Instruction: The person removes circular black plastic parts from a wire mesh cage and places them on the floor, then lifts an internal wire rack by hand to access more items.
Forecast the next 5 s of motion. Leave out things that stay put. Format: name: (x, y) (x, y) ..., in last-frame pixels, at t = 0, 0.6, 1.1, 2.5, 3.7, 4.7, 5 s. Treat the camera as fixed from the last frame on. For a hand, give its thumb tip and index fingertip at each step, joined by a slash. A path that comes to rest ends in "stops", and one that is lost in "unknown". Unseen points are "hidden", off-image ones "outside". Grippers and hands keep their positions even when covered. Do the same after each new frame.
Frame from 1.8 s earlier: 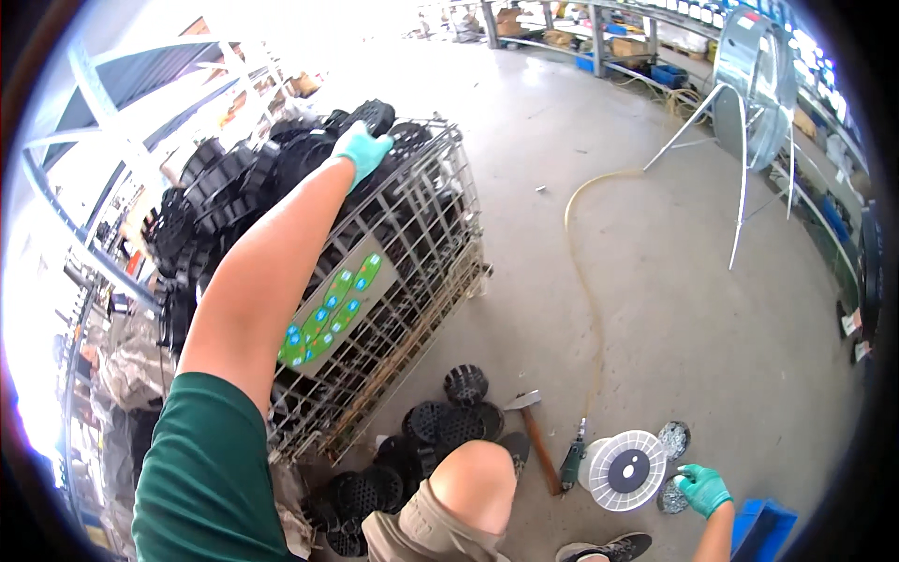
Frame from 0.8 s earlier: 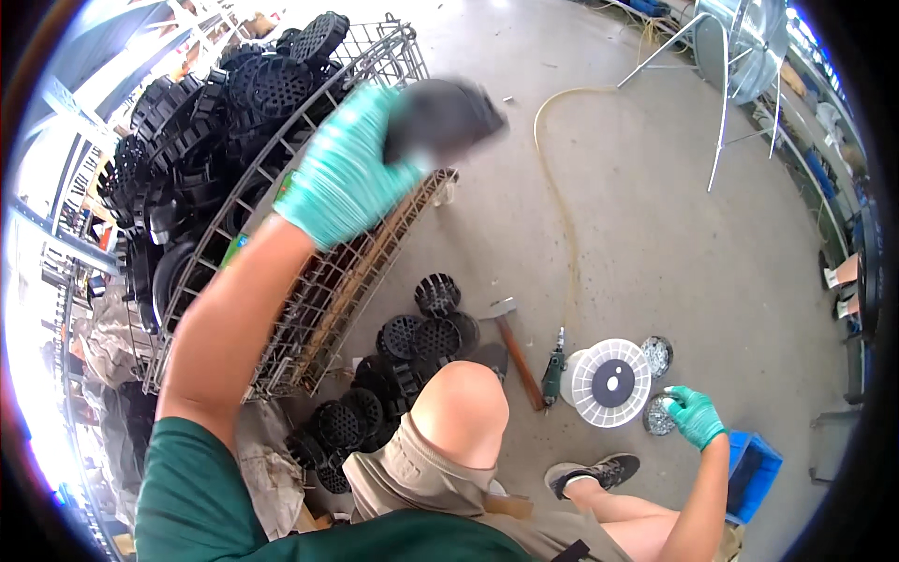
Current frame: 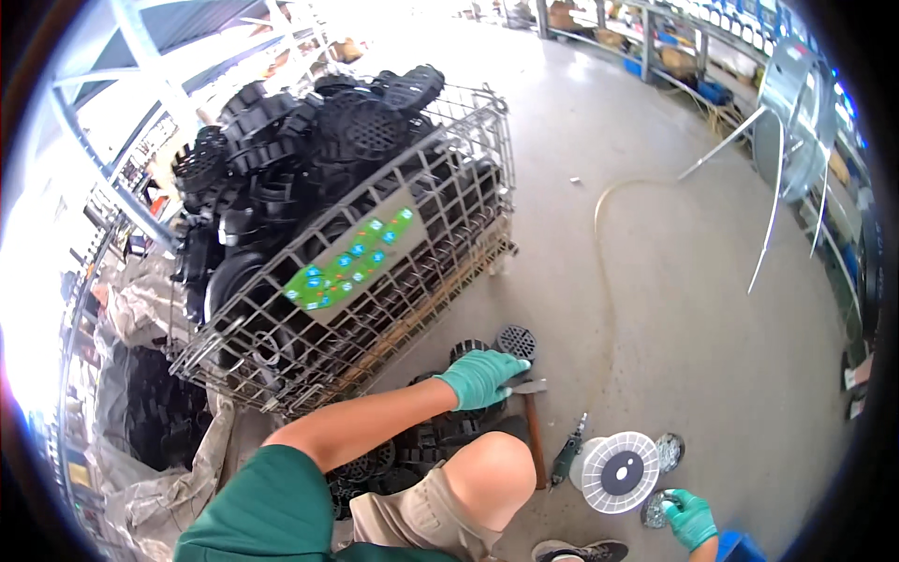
black slotted round strainer: (246, 103) (246, 103) (246, 103) (247, 107) (316, 480) hidden hidden
left hand: (506, 385)/(523, 359) (357, 172)/(369, 142) (323, 111)/(303, 108) (265, 144)/(254, 105) (317, 496)/(306, 473) (257, 352)/(257, 325) (258, 237)/(242, 195)
right hand: (666, 506)/(669, 495) (662, 513)/(666, 506) (666, 488)/(670, 478) (665, 492)/(669, 486) (680, 496)/(679, 488) (667, 485)/(669, 479) (664, 477)/(667, 468)

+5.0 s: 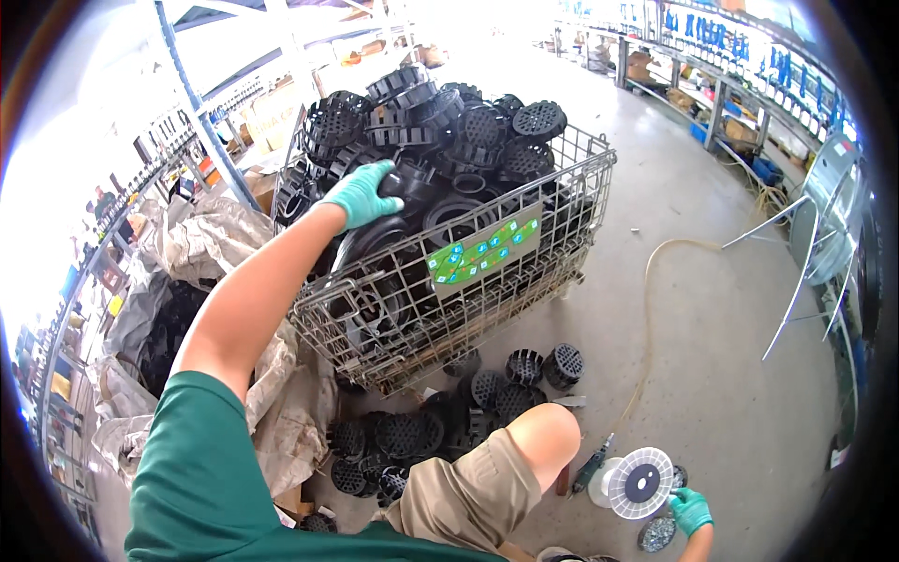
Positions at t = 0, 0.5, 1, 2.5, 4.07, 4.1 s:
left hand: (399, 203)/(387, 161) (329, 148)/(341, 125) (332, 159)/(329, 137) (410, 394)/(422, 376) (574, 187)/(578, 173) (576, 184)/(578, 170)
right hand: (672, 499)/(674, 494) (668, 514)/(672, 511) (663, 525)/(667, 523) (662, 517)/(666, 512) (585, 191)/(603, 183) (584, 192)/(602, 186)

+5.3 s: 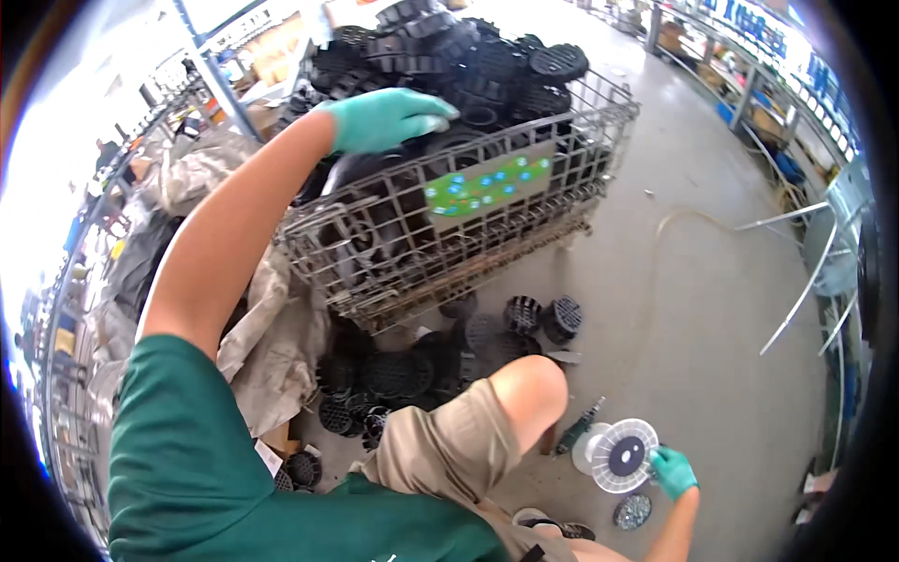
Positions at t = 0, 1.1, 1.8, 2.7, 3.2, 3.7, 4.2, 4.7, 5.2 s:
hinged wire mesh cage panel: (480, 188) (480, 188) (459, 213) (489, 266) (501, 280) (511, 295) (509, 299) (504, 291) (518, 293)
bunch of black perforated strainers: hidden hidden hidden (535, 181) (535, 181) (535, 181) (540, 185) (638, 221) (677, 332)
left hand: (436, 124)/(453, 114) (332, 258)/(320, 247) (330, 239)/(348, 256) (386, 333)/(390, 320) (399, 379)/(413, 349) (404, 401)/(417, 375) (410, 410)/(417, 392) (400, 401)/(415, 381) (387, 396)/(402, 374)
right hand: (651, 453)/(651, 448) (648, 443)/(647, 440) (393, 181)/(411, 155) (451, 295)/(469, 271) (474, 333)/(490, 305) (565, 169)/(588, 188) (564, 181)/(574, 187) (664, 219)/(672, 208) (705, 346)/(695, 330)

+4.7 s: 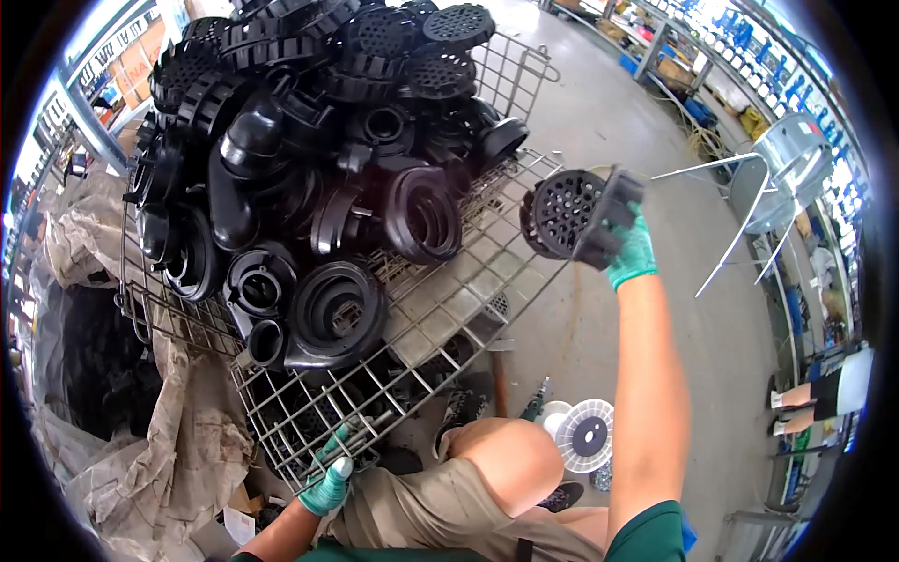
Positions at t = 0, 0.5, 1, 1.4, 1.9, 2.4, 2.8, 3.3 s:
hinged wire mesh cage panel: (428, 316) (448, 316) (455, 306) (423, 333) (403, 307) stops
bunch of black perforated strainers: (579, 215) (623, 316) (465, 343) (466, 358) stops
black spiral pump housing: (334, 315) (334, 315) (334, 315) (334, 315) (334, 315) (347, 387) (356, 360) (382, 349)
black spiral pump housing: (421, 214) (421, 214) (421, 214) (421, 214) (421, 214) (422, 227) (627, 305) (665, 521)
left hand: (347, 460)/(354, 424) (332, 456)/(337, 418) (340, 467)/(352, 429) (357, 440)/(363, 414) (365, 414)/(384, 414) (338, 401)/(366, 393) (319, 376)/(335, 381) (346, 341)/(336, 336)
right hand: (602, 203)/(607, 187) (652, 321)/(638, 305) (457, 350)/(472, 340) (494, 381)/(499, 363) (489, 346)/(504, 299) (401, 269)/(425, 248) (628, 325)/(631, 299) (658, 529)/(660, 521)

